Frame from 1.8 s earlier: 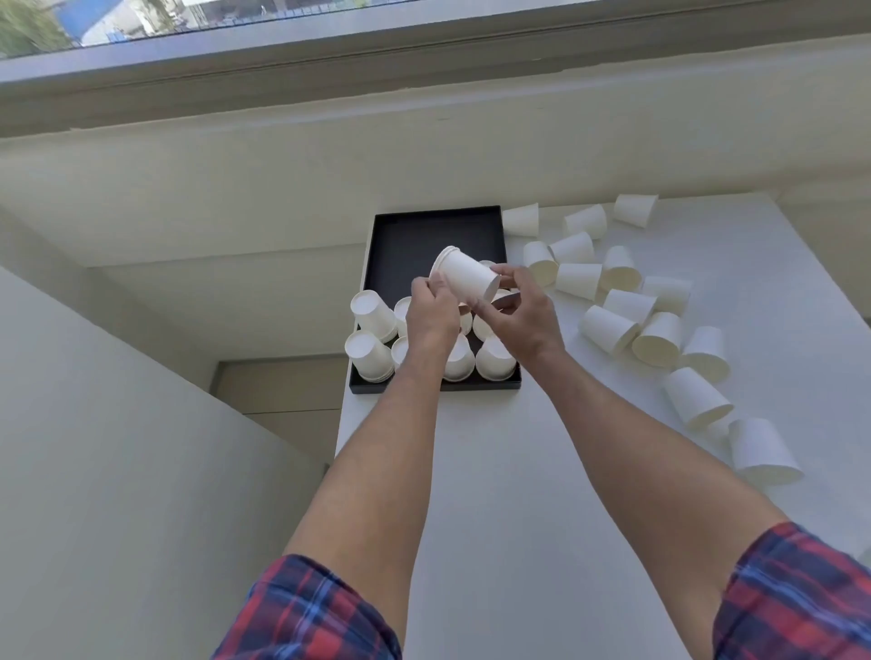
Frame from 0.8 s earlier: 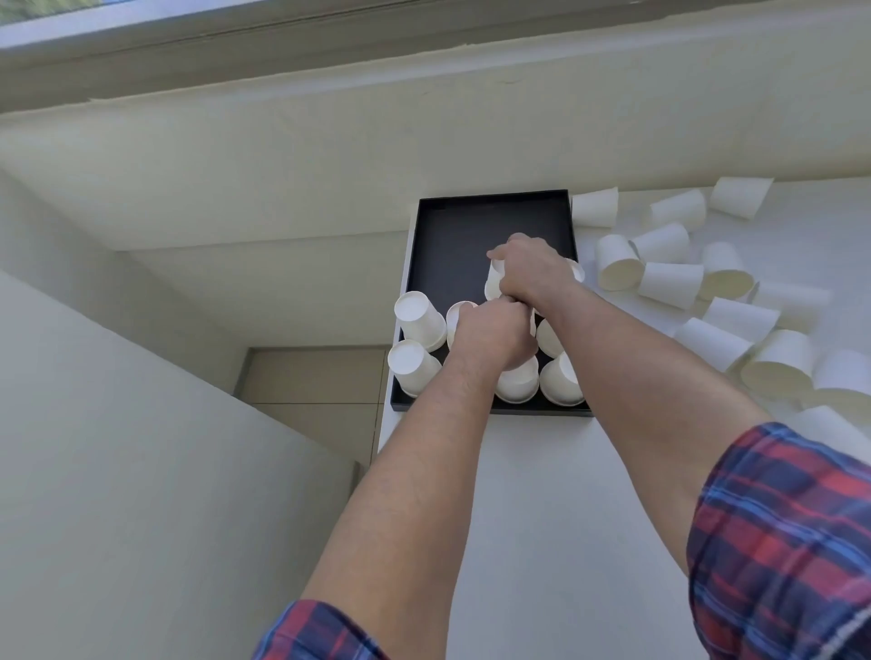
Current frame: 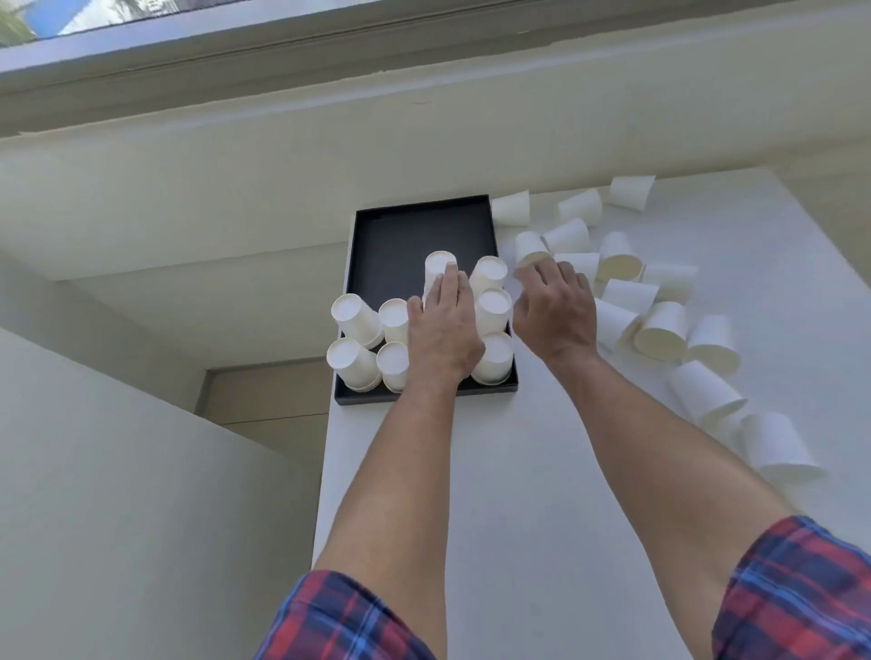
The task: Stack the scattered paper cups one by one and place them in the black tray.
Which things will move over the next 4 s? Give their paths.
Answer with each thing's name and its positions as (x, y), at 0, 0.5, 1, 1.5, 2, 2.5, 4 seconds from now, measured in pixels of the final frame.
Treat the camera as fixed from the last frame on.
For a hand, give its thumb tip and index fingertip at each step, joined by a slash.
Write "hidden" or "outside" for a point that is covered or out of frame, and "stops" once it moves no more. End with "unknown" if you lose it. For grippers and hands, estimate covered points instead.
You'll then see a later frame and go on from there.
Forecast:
white paper cup: (705, 392) (705, 392) (676, 408) (629, 500) (603, 485) (604, 469) (506, 342)
white paper cup: (778, 446) (778, 446) (778, 446) (778, 446) (789, 447) (627, 459) (516, 334)
left hand: (457, 323)/(454, 273) (595, 421)/(605, 362) (638, 468)/(642, 397) (628, 521)/(617, 471) (610, 515)/(583, 471) (634, 510)/(602, 467) (513, 321)/(499, 326)
right hand: (541, 301)/(529, 283) (696, 408)/(726, 375) (677, 434)/(687, 395) (640, 477)/(654, 450) (737, 474)/(758, 464) (651, 477)/(643, 453) (690, 365)/(717, 329)

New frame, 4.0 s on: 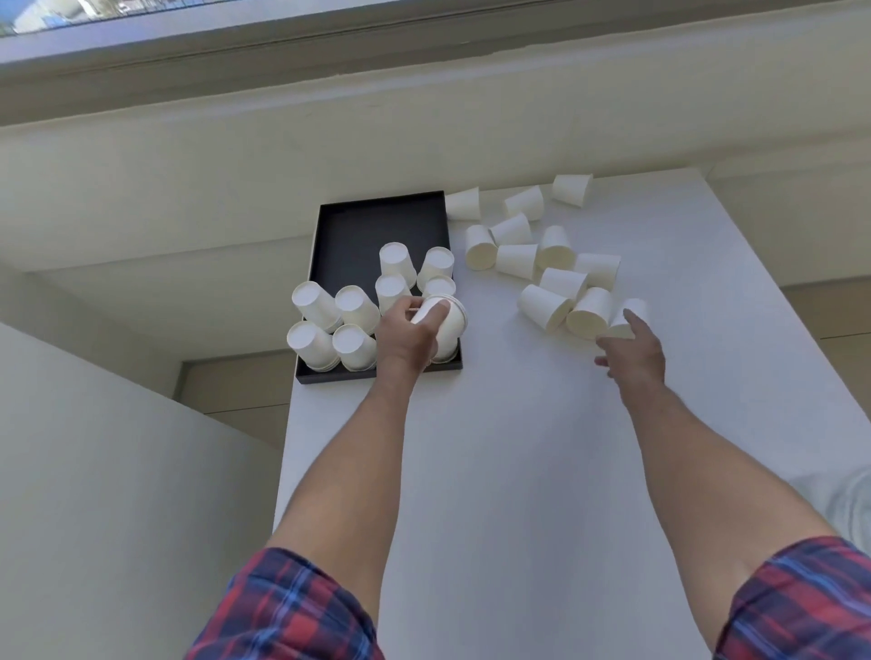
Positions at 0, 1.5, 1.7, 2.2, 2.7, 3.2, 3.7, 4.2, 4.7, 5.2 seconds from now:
white paper cup: (440, 321) (411, 318) (384, 290) (356, 242) (354, 266) stops
white paper cup: (629, 320) (430, 302) hidden hidden hidden hidden hidden hidden hidden hidden
white paper cup: (543, 308) (543, 308) (543, 308) (543, 308) (543, 308) (543, 308) (543, 308) (543, 308) (549, 310) (539, 334)
white paper cup: (591, 313) (591, 313) (591, 313) (591, 313) (591, 313) (591, 313) (591, 313) (587, 320) (583, 327) (573, 342)
left hand: (442, 302)/(434, 307) (405, 299)/(412, 307) (378, 262)/(377, 280) (333, 241)/(347, 254) (343, 262)/(347, 273) (337, 276)/(342, 247) (365, 259)/(373, 248) (508, 304)/(512, 284) (524, 336)/(550, 292) (519, 341)/(544, 311)
right hand: (604, 341)/(628, 311) (436, 315)/(434, 293) (381, 324)/(384, 272) (344, 247)/(355, 219) (358, 267)/(353, 241) (391, 253)/(384, 246) (410, 248)/(403, 233) (533, 301)/(552, 280) (593, 335)/(595, 315) (599, 336)/(595, 324)

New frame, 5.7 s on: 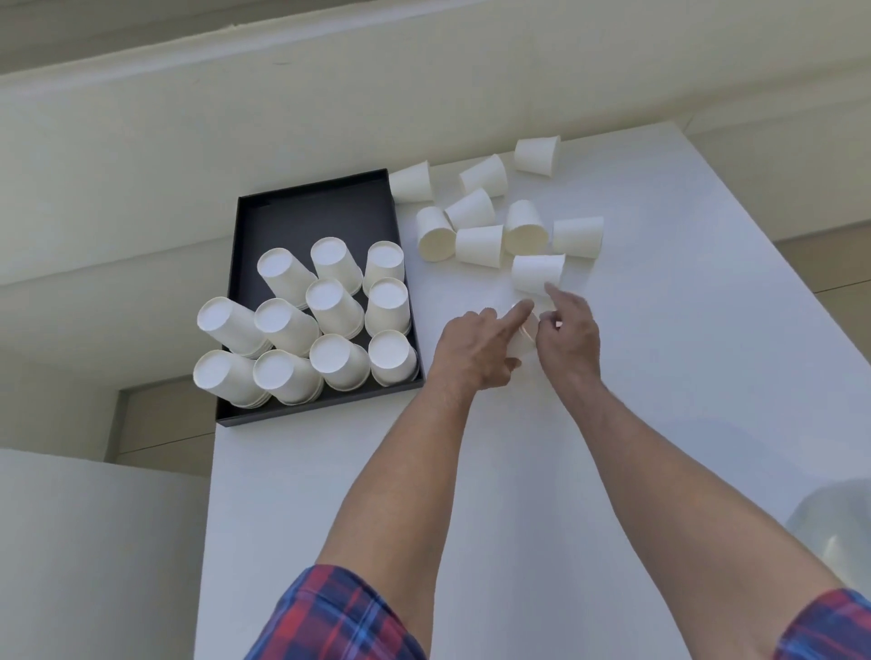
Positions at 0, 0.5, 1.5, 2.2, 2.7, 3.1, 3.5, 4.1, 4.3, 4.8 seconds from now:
white paper cup: (514, 331) (506, 328) (448, 309) (306, 238) (218, 232) (230, 277) (231, 279) stops
white paper cup: (528, 328) (513, 318) hidden hidden hidden hidden hidden hidden hidden hidden
white paper cup: (538, 274) (532, 261) (451, 289) hidden hidden hidden hidden hidden hidden hidden
white paper cup: (479, 245) (479, 245) (479, 245) (479, 245) (479, 245) (479, 245) (479, 245) (479, 245) (472, 243) (469, 282)
left hand: (517, 357)/(522, 299) (507, 355)/(492, 312) (469, 327)/(445, 281) (296, 213)/(271, 235) (199, 259)/(197, 263) (222, 317)/(231, 308) (227, 316)/(221, 285) (296, 270)/(291, 251) (364, 279)/(358, 249) (442, 297)/(435, 255)
right hand: (553, 320)/(537, 291) (534, 286)/(537, 273) (482, 307)/(461, 284) (318, 287)/(326, 231) (227, 251)/(239, 207) (230, 283)/(216, 247) (232, 298)/(218, 263) (394, 245)/(395, 211) (457, 270)/(464, 221) (488, 296)/(477, 260)

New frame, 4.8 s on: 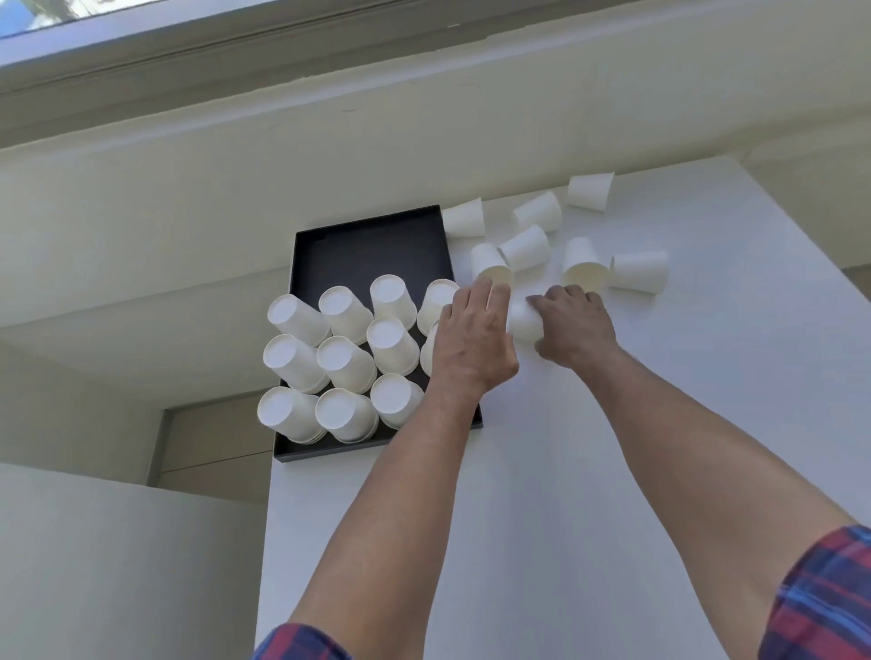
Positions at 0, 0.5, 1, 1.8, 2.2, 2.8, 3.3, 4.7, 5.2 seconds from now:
white paper cup: (525, 318) (552, 327) (554, 338) (535, 323) (534, 322) (554, 323) (552, 322) (523, 284) (497, 285)
white paper cup: (640, 272) (640, 272) (652, 266) (578, 306) (579, 300) (579, 291) (560, 314) (533, 279) hidden
white paper cup: (585, 264) (585, 264) (585, 264) (585, 264) (585, 264) (585, 264) (585, 264) (562, 265) (504, 269)
left hand: (506, 338)/(499, 295) (556, 350)/(527, 313) (559, 360)/(530, 326) (557, 339)/(520, 302) (552, 341)/(517, 292) (572, 345)/(538, 278) (559, 338)/(542, 296) (548, 304)/(511, 238) (524, 298)/(499, 255)
right hand: (547, 335)/(535, 297) (589, 281)/(585, 288) (618, 289)/(635, 281) (610, 313)/(611, 296) (611, 306)/(614, 290) (608, 307)/(614, 296) (580, 329)/(569, 319) (594, 272)/(591, 248) (529, 291)/(518, 271)

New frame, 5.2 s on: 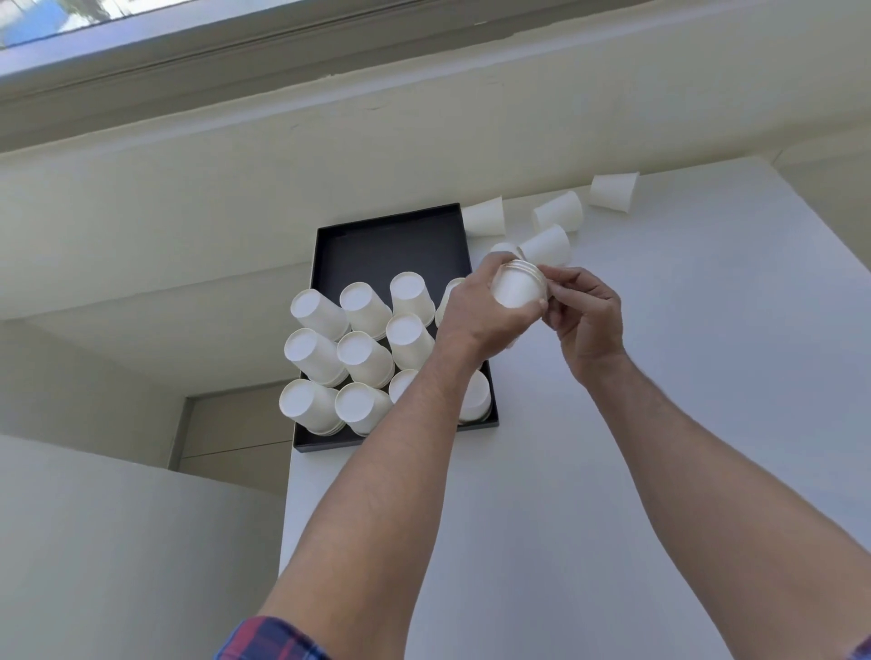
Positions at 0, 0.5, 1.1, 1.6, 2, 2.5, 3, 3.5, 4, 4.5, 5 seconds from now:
white paper cup: (517, 286) (442, 250) (439, 254) (431, 265) stops
white paper cup: (504, 252) (504, 252) (504, 252) (504, 252) (502, 263) (519, 278) (520, 262) (500, 259) (496, 267) (507, 274) (502, 319)
white paper cup: (546, 246) (546, 246) (546, 246) (546, 246) (546, 246) (546, 246) (548, 245) (551, 244) (544, 249) (521, 257) (503, 296)
left hand: (544, 299)/(520, 255) (420, 228)/(413, 254) (407, 309)/(410, 313) (403, 309)/(409, 308) (402, 313)/(410, 306) (405, 309)/(410, 314) (517, 287)/(505, 231) (491, 284)/(476, 232) (490, 290)/(471, 241) (514, 293)/(472, 247) (546, 347)/(499, 290)
right hand: (549, 292)/(539, 271) (443, 276)/(465, 238) (447, 254)/(456, 221) (453, 259)/(448, 234) (519, 274)/(509, 265) (547, 285)/(524, 285) (528, 257)/(525, 240) (539, 255)/(584, 217) (571, 249)/(564, 246) (537, 275)/(538, 274) (529, 303)/(515, 299)

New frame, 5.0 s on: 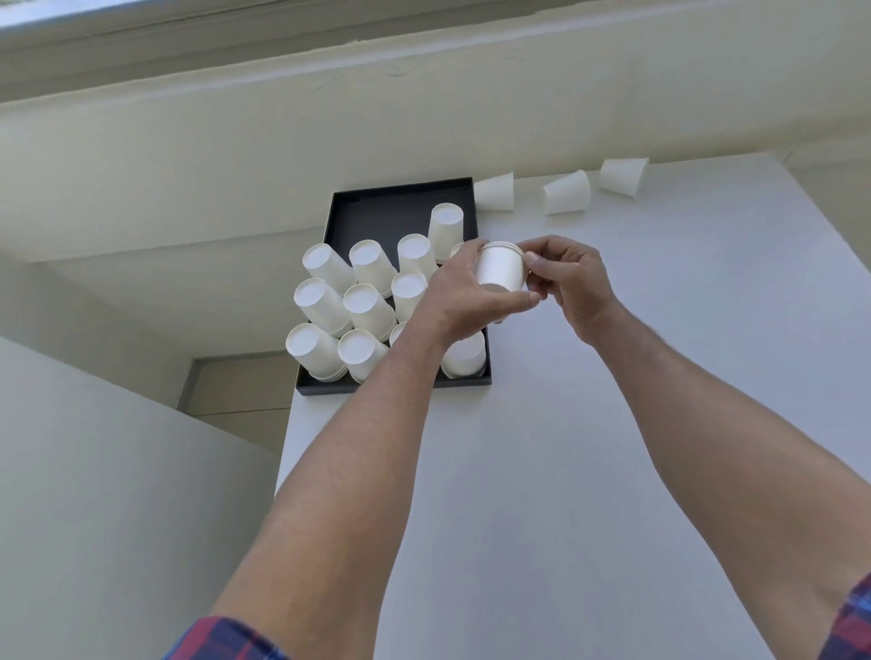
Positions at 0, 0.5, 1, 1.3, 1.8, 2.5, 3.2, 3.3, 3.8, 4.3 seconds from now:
white paper cup: (499, 268) (472, 264) (384, 195) (390, 195) (410, 221) hidden hidden hidden (405, 216) hidden
white paper cup: (502, 249) (474, 243) hidden hidden hidden hidden hidden hidden hidden hidden
white paper cup: (495, 192) (495, 192) (495, 192) (495, 192) (495, 192) (495, 192) (508, 180) (498, 191) (488, 166) (455, 179)
left hand: (538, 296)/(499, 245) (522, 281)/(477, 250) (408, 197)/(376, 179) (401, 200)/(385, 191) (399, 220)/(401, 205) (432, 199)/(440, 185) (455, 203)/(445, 184) (459, 205)/(448, 177) (485, 191)/(468, 145) (458, 202)/(435, 159)
right hand: (527, 260)/(515, 257) (500, 258)/(491, 248) (450, 220)/(464, 201) (437, 223)/(433, 196) (451, 222)/(449, 203) (481, 204)/(480, 200) (494, 210)/(503, 195) (504, 200)/(507, 190) (534, 177)/(538, 176) (553, 195)/(584, 185)

